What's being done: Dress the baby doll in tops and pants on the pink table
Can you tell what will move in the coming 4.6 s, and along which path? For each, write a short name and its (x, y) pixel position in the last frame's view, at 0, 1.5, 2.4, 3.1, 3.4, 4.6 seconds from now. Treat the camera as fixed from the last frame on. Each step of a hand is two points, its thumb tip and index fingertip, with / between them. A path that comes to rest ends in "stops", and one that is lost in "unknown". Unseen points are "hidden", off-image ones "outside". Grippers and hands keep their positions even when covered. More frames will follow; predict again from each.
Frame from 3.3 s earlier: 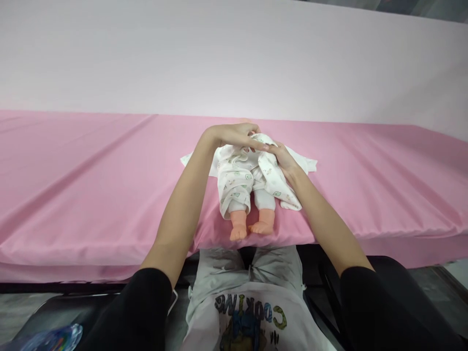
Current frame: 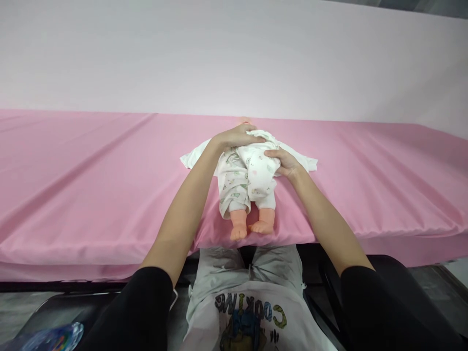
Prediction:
white patterned baby pants: (249, 170) (248, 167) (247, 169) (247, 178) (247, 192) (268, 192)
right hand: (261, 154)/(257, 148) (266, 147)/(259, 143) (261, 168)/(261, 159) (261, 168)/(265, 161) (263, 194)/(262, 179) (309, 174)/(307, 176)

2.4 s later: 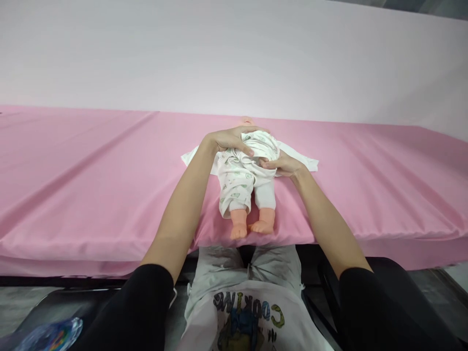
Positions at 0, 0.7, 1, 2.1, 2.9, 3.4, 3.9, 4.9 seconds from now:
white patterned baby pants: (247, 169) (247, 177) (247, 191) (269, 192) (269, 192) (265, 197) (257, 187) (258, 187)
right hand: (261, 168)/(262, 159) (262, 168)/(265, 161) (263, 193)/(262, 178) (310, 175)/(307, 176) (298, 178)/(290, 180) (286, 206)/(279, 196) (288, 185)/(287, 175) (284, 210)/(289, 198)

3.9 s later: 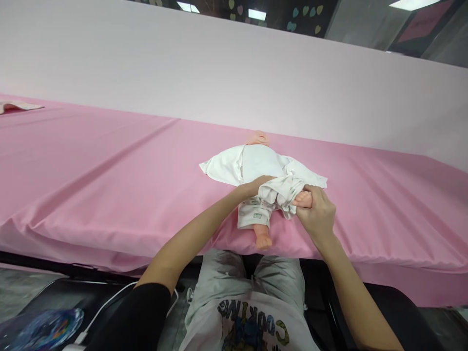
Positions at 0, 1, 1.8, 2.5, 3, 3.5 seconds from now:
right hand: (303, 199)/(302, 190) (297, 222)/(303, 211) (304, 186)/(295, 182) (270, 177)/(269, 176) (275, 179)/(274, 181) (276, 160)/(274, 162)

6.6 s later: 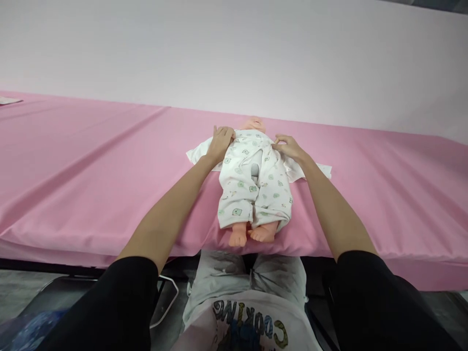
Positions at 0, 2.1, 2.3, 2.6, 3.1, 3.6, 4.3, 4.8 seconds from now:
left hand: (231, 137)/(235, 140) (248, 130)/(239, 138) (247, 134)/(243, 135) (230, 133)/(228, 130) (258, 125)/(259, 125) (260, 132)/(262, 127) (259, 135)/(259, 136) (259, 135)/(259, 135)
right hand: (272, 146)/(275, 148) (288, 125)/(289, 125) unknown

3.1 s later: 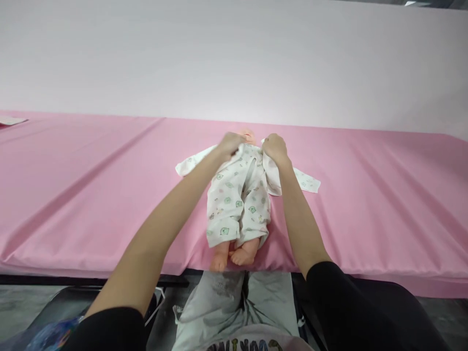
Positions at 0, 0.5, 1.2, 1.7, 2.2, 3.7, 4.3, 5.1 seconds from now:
right hand: (266, 142)/(263, 145) (252, 150)/(253, 150) (248, 151)/(247, 150) (251, 151)/(254, 151) (250, 152)/(250, 153) (247, 143)/(246, 148) (245, 144)/(248, 147) (245, 142)/(240, 142)

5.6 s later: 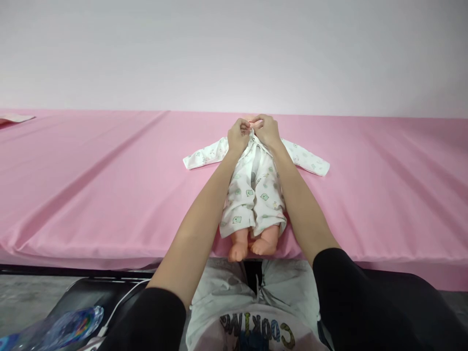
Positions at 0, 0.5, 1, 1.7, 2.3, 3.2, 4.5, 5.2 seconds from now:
left hand: (246, 133)/(250, 127) (244, 133)/(251, 128) (247, 132)/(253, 132) (246, 132)/(251, 130) (244, 130)/(248, 129) (249, 132)/(248, 131) (248, 135)/(253, 131) (255, 137)/(256, 138)
right hand: (258, 128)/(251, 124) (254, 128)/(248, 127) (254, 131)/(251, 130) (258, 131)/(254, 124) (254, 132)/(252, 123) (254, 134)/(251, 125) (257, 132)/(252, 132) (257, 135)/(253, 134)

